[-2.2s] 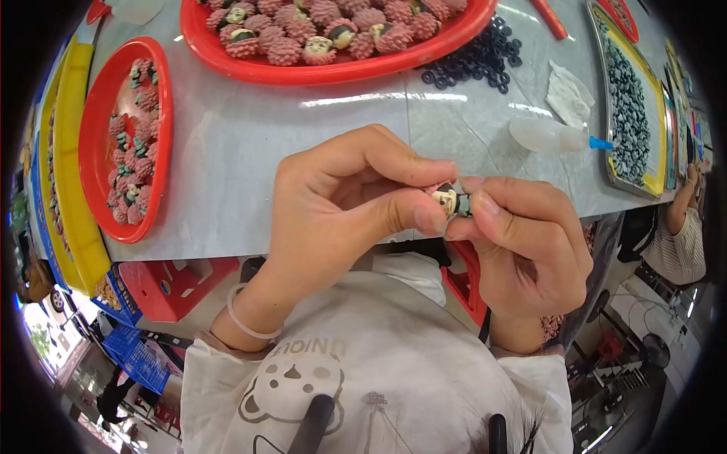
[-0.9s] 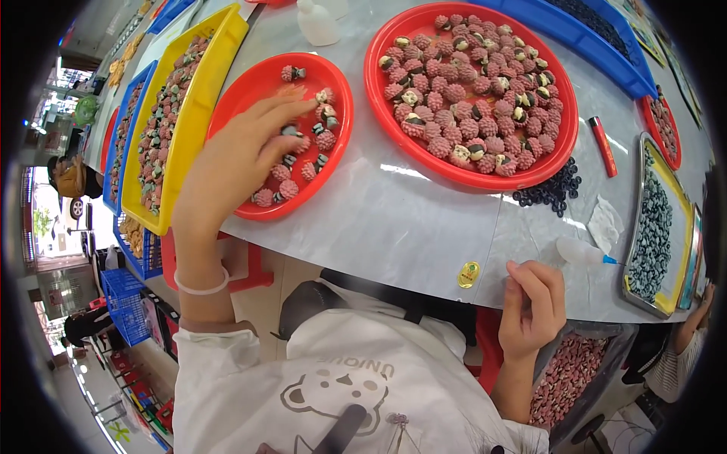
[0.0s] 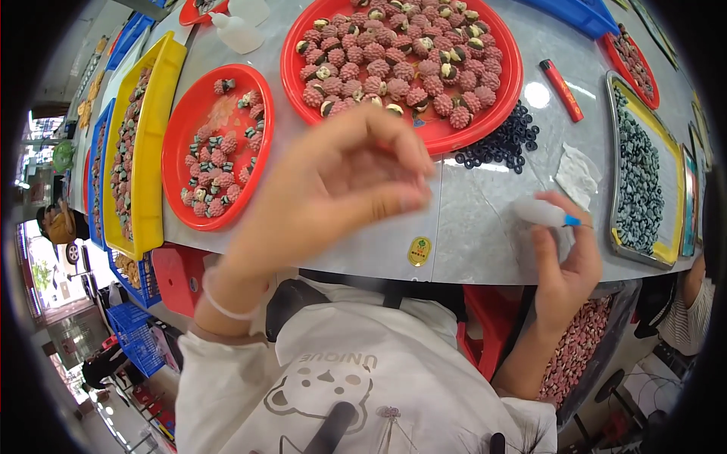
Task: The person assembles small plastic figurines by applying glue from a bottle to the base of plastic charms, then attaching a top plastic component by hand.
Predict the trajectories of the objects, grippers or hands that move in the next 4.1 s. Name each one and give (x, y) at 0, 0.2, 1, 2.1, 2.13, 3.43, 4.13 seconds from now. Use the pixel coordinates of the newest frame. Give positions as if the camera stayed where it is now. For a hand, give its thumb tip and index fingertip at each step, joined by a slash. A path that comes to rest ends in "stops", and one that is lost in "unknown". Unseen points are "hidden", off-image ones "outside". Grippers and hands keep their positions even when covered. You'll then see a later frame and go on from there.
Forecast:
glue bottle with blue needle tip: (543, 213) (514, 232) (536, 241) (541, 204) stops
pink-haired figurine head: (421, 187) (435, 225) (441, 229) (431, 229) (433, 229) (459, 250) (452, 256)
small teal figurine body: hidden hidden hidden hidden hidden (544, 280) (475, 267)
left hand: (419, 201)/(416, 154) (449, 252)/(442, 212) (441, 233)/(447, 207) (427, 229)/(427, 210) (430, 231)/(430, 210) (462, 254)/(459, 221) (447, 269)/(447, 229)
right hand: (539, 227)/(556, 201) (515, 247)/(525, 213) (571, 277)/(577, 215) (537, 218)/(550, 204) (564, 218)/(575, 204) (542, 306)/(554, 272) (473, 280)/(491, 273)

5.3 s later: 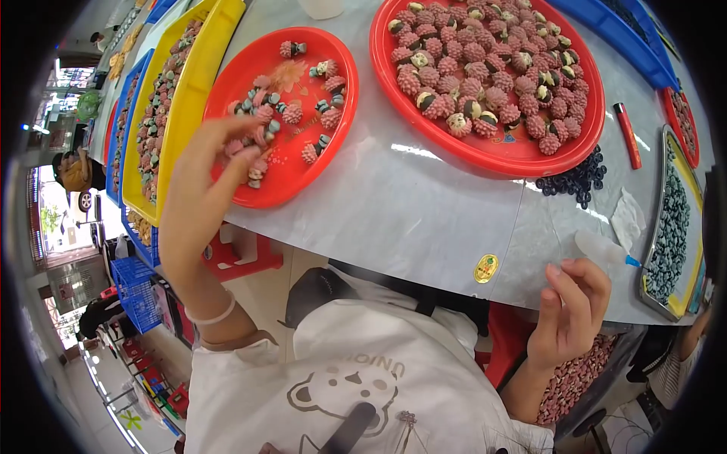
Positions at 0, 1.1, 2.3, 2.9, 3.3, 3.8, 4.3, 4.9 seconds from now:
glue bottle with blue needle tip: (602, 250) (602, 250) (610, 279) (627, 297) (616, 252) stops
pink-haired figurine head: hidden (438, 101) (532, 250) (531, 247) (523, 246) (528, 251) (532, 259) (532, 264)
left hand: (255, 154)/(260, 127) (423, 85)/(426, 72) (535, 258)/(535, 226) (536, 257)/(532, 223) (521, 254)/(519, 224) (531, 258)/(524, 231) (532, 267)/(534, 239) (532, 271)/(535, 246)
right hand: (546, 287)/(558, 269) (623, 292)/(627, 279) (630, 308)/(630, 255) (625, 325)/(646, 281) (594, 257)/(618, 241) (664, 258)/(668, 249) (664, 253)/(667, 244) (667, 259)/(669, 245)

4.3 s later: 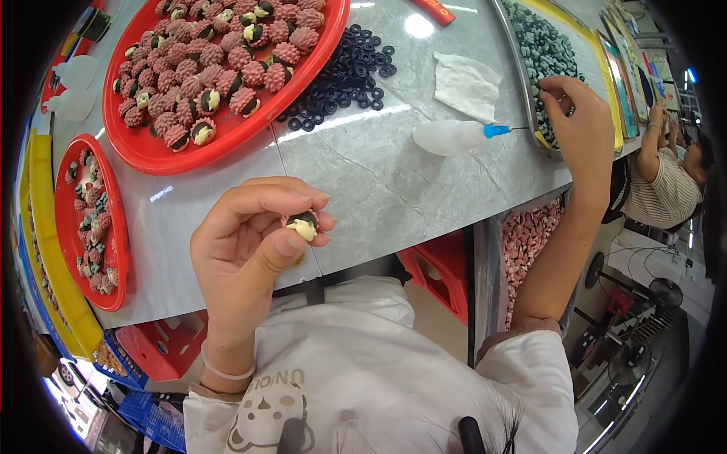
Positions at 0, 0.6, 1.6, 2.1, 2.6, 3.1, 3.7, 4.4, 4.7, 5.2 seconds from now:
pink-haired figurine head: (301, 226) (303, 232) (304, 230) (299, 232) (306, 243) (300, 253) (318, 248) (264, 263) (101, 283) hidden
small teal figurine body: hidden hidden (544, 113) (576, 149) (412, 245) (333, 253) (348, 248) (291, 269) (109, 290) hidden
left hand: (297, 238)/(299, 199) (302, 242)/(302, 205) (307, 242)/(306, 206) (300, 245)/(302, 207) (293, 262)/(307, 197) (295, 274)/(298, 221) (321, 263)/(315, 221) (283, 313)/(274, 226) (111, 280)/(104, 259) (127, 126)/(126, 110)
right hand: (555, 96)/(554, 85) (563, 101)/(558, 85) (551, 120)/(552, 104) (580, 159)/(590, 138) (420, 278)/(432, 221) (331, 270)/(349, 252) (355, 249)/(359, 244) (330, 272)/(312, 262) (376, 241)/(367, 225) (434, 223)/(426, 210)

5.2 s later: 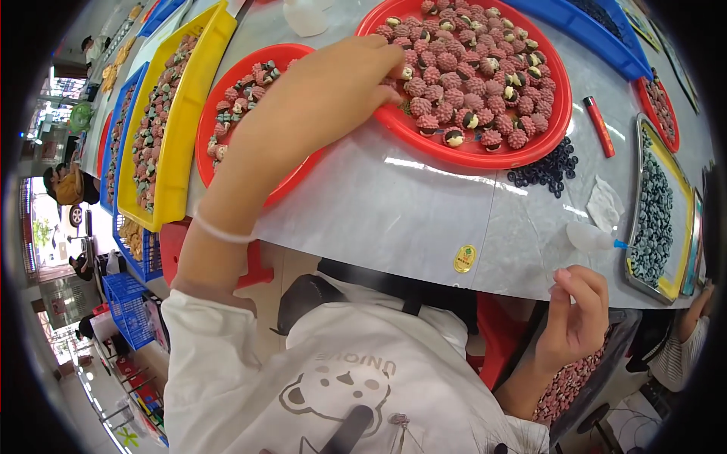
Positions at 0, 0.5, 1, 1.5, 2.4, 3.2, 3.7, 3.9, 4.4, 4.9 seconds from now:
glue bottle with blue needle tip: (591, 238) (581, 241) (600, 264) (576, 272) (586, 234) stops
pink-haired figurine head: (396, 87) (489, 223) (499, 230) (499, 240) (490, 240) (502, 244) (503, 248) stops
small teal figurine body: hidden hidden hidden hidden hidden hidden hidden hidden (638, 245) (651, 261)
left hand: (389, 82)/(393, 69) (488, 247)/(491, 206) (509, 244)/(502, 210) (502, 241)/(501, 220) (487, 241)/(485, 218) (504, 246)/(496, 225) (502, 254)/(502, 230) stops
right hand: (561, 286)/(567, 274) (576, 252)/(591, 231) (607, 294)/(616, 245) (585, 320)/(605, 263) (566, 247)/(593, 229) (643, 246)/(645, 238) (643, 245)/(645, 237) (645, 248)/(647, 240) (643, 249)/(647, 243) (658, 270)/(660, 251)

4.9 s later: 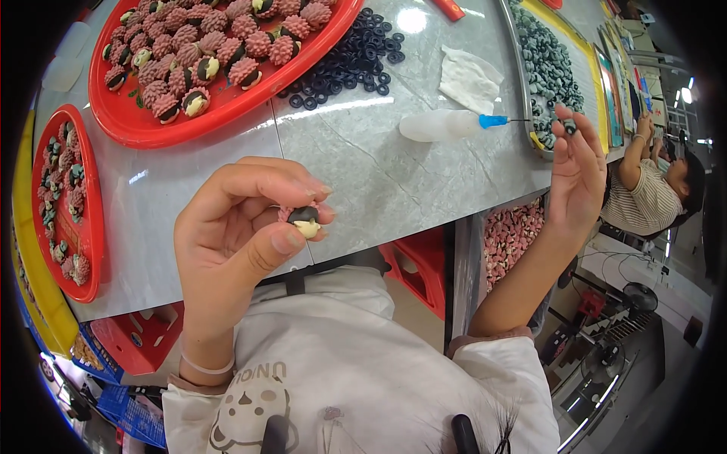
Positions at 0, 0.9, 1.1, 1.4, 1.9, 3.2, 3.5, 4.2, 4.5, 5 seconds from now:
glue bottle with blue needle tip: (443, 125) (443, 125) (443, 125) (443, 125) (443, 125) (492, 181) (490, 194) (459, 245) (493, 131) (439, 125)
pink-haired figurine head: (302, 220) (296, 241) (296, 247) (291, 234) (62, 223) hidden hidden hidden hidden hidden
small teal figurine body: (567, 127) (341, 239) (335, 245) (325, 236) (70, 228) hidden hidden hidden hidden hidden
left hand: (300, 233)/(295, 191) (275, 265)/(291, 191) (276, 268)/(297, 201) (285, 244)/(298, 199) (72, 220)/(67, 196) (280, 239)/(294, 184) (286, 236)/(295, 179) (298, 233)/(296, 184) (293, 233)/(293, 187) (294, 235)/(287, 190)
right hand: (581, 136)/(575, 113) (354, 250)/(368, 238) (354, 252)/(360, 247) (338, 245)/(346, 239) (405, 252)/(411, 217) (511, 228)/(504, 134) (542, 244)/(515, 140) (504, 326)/(527, 201) (480, 157)/(524, 125) (558, 142)/(563, 132)

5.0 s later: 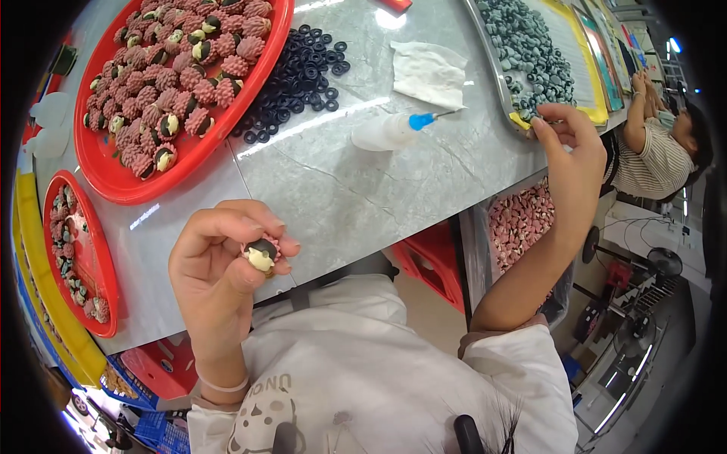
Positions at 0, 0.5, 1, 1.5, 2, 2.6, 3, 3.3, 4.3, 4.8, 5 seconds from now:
glue bottle with blue needle tip: (386, 131) (386, 131) (386, 131) (386, 131) (386, 131) (386, 131) (386, 131) (386, 131) (421, 200) (396, 284) (411, 270)
pink-haired figurine head: (261, 253) (264, 251) (262, 253) (266, 264) (268, 270) (211, 289) hidden hidden hidden hidden hidden
small teal figurine body: hidden (538, 105) (508, 172) (368, 256) (298, 265) (241, 289) hidden hidden hidden hidden hidden
pink-haired figurine head: hidden hidden hidden hidden hidden hidden hidden (120, 135) (254, 258) (268, 259) (264, 257)
left hand: (250, 270)/(250, 226) (257, 268)/(257, 227) (256, 270)/(253, 226) (257, 283)/(263, 225) (251, 291)/(259, 229) (209, 317)/(215, 248) (86, 163)/(92, 128) (117, 140)/(111, 126) (255, 274)/(255, 219) (270, 276)/(269, 224) (267, 274)/(267, 222)
right hand: (543, 118)/(548, 105) (547, 98)/(545, 87) (523, 193)/(513, 147) (387, 272)/(371, 222) (309, 292)/(311, 259) (288, 326)/(285, 280) (428, 277)/(417, 213) (510, 170)/(501, 149) (495, 263)/(452, 136) (438, 353)/(461, 209) (472, 350)/(493, 208)

